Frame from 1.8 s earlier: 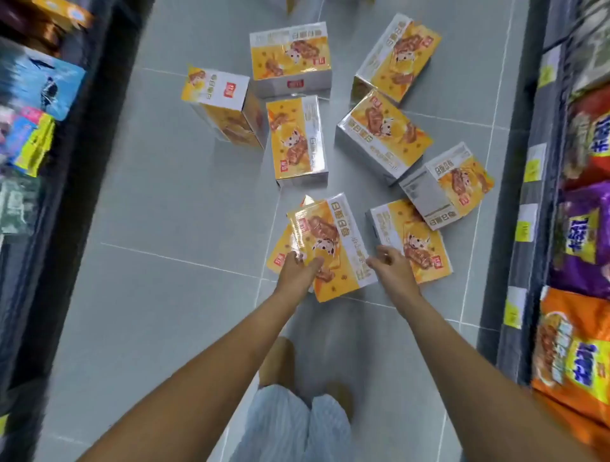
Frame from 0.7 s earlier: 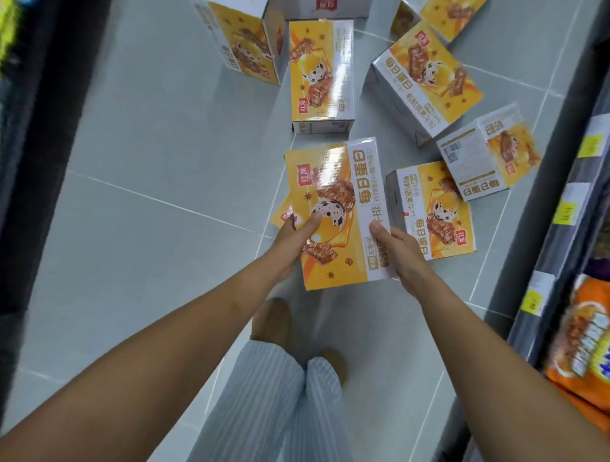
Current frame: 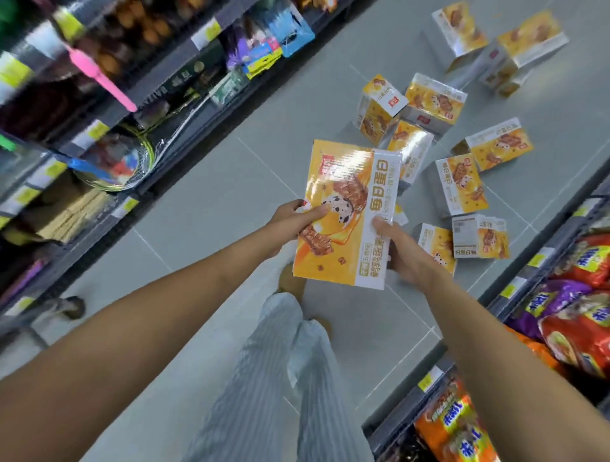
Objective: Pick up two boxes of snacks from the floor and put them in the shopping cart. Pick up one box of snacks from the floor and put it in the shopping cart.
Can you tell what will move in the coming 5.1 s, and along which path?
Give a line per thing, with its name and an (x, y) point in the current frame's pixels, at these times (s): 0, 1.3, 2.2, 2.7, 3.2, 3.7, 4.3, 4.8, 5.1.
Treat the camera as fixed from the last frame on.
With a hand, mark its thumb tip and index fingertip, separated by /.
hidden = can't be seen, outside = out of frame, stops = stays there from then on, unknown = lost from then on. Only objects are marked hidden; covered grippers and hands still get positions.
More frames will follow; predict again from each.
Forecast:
yellow and white snack box: (346, 213) outside outside outside outside outside outside outside hidden
left hand: (329, 207)/(312, 205) outside outside outside outside outside outside outside outside
right hand: (371, 219)/(362, 224) outside outside outside outside outside outside outside outside

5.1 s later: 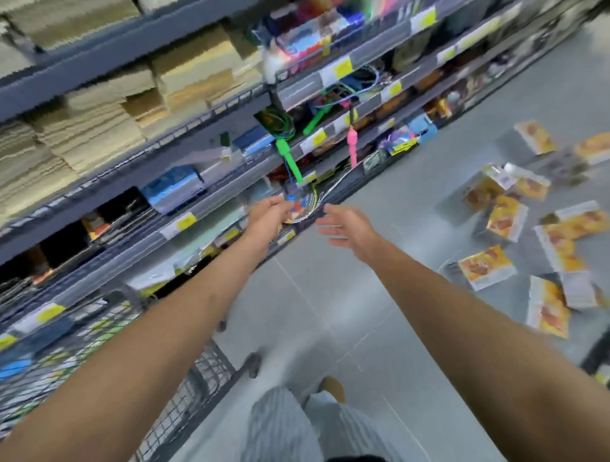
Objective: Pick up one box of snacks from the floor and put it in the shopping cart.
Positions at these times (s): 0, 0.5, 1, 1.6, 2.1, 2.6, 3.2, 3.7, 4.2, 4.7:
yellow and white snack box: (484, 268) (484, 268) (484, 268) (484, 268) (484, 268) (488, 269) (498, 264) (554, 223) (563, 187) (472, 182)
left hand: (293, 201)/(290, 197) (450, 161)/(449, 160) (589, 179)/(577, 178) (607, 207)/(590, 206) (533, 240)/(511, 234) (497, 257)/(477, 252) (502, 253)/(494, 255) (554, 209)/(546, 212) (560, 171)/(546, 178) (473, 158)/(429, 178)
right hand: (324, 207)/(319, 213) (482, 185)/(480, 187) (599, 222)/(589, 224) outside (534, 258)/(535, 268) (500, 271)/(499, 282) (510, 268)/(506, 268) (572, 227)/(566, 227) (589, 185)/(577, 186) (501, 170)/(491, 176)

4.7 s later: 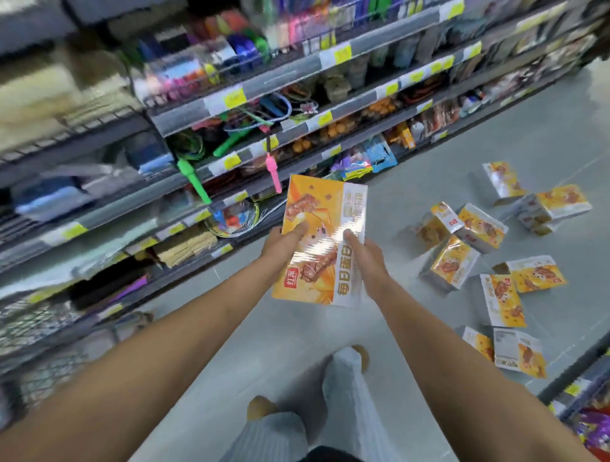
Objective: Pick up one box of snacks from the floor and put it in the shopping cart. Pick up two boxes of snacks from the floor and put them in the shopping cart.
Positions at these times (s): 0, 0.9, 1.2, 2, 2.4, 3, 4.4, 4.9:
yellow and white snack box: (320, 240) outside outside outside outside outside hidden hidden
left hand: (310, 218)/(288, 227) outside outside outside outside outside (215, 254)/(218, 250) (391, 227)/(384, 223)
right hand: (345, 233)/(340, 237) outside outside outside outside outside (242, 256)/(241, 255) (410, 244)/(406, 242)

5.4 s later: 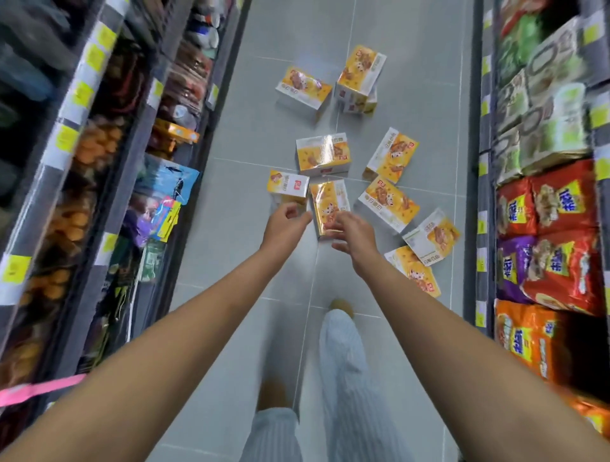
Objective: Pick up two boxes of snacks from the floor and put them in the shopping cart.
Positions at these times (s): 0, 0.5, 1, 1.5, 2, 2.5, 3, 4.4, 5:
yellow and white snack box: (288, 189) (288, 189) (293, 191) (291, 195) (277, 188) (263, 197) (182, 311) outside outside
left hand: (310, 210)/(301, 204) (294, 156)/(280, 145) (282, 188)/(276, 163) (283, 190)/(279, 168) (259, 174)/(246, 179) (215, 227)/(232, 234) (110, 423)/(149, 396) unknown
right hand: (336, 216)/(331, 216) (309, 152)/(313, 146) (291, 184)/(304, 165) (291, 192)/(296, 172) (294, 173)/(311, 161) (286, 177)/(287, 182) (192, 307)/(203, 300) unknown

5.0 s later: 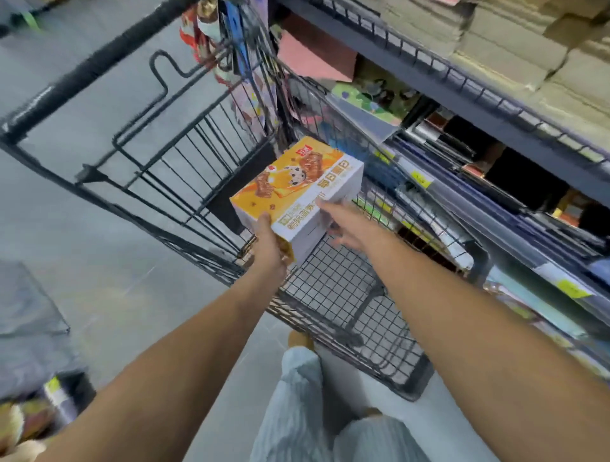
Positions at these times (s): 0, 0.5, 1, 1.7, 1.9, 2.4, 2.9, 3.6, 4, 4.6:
yellow and white snack box: (298, 193) (291, 180) (292, 170) (308, 199) stops
left hand: (270, 210)/(286, 228) (267, 205)/(281, 210) (280, 180)/(257, 199) outside outside outside outside outside outside outside
right hand: (312, 199)/(318, 208) (300, 196)/(316, 191) (335, 184)/(333, 190) outside outside outside outside outside outside outside

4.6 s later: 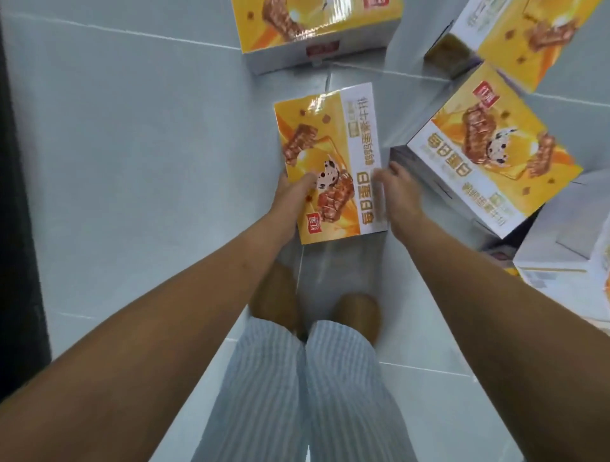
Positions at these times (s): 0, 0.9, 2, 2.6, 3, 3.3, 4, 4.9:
yellow and white snack box: (331, 163) (340, 92) hidden hidden hidden hidden outside outside
left hand: (322, 174)/(309, 172) (261, 148)/(248, 127) unknown
right hand: (373, 172)/(381, 163) (451, 133)/(433, 104) unknown

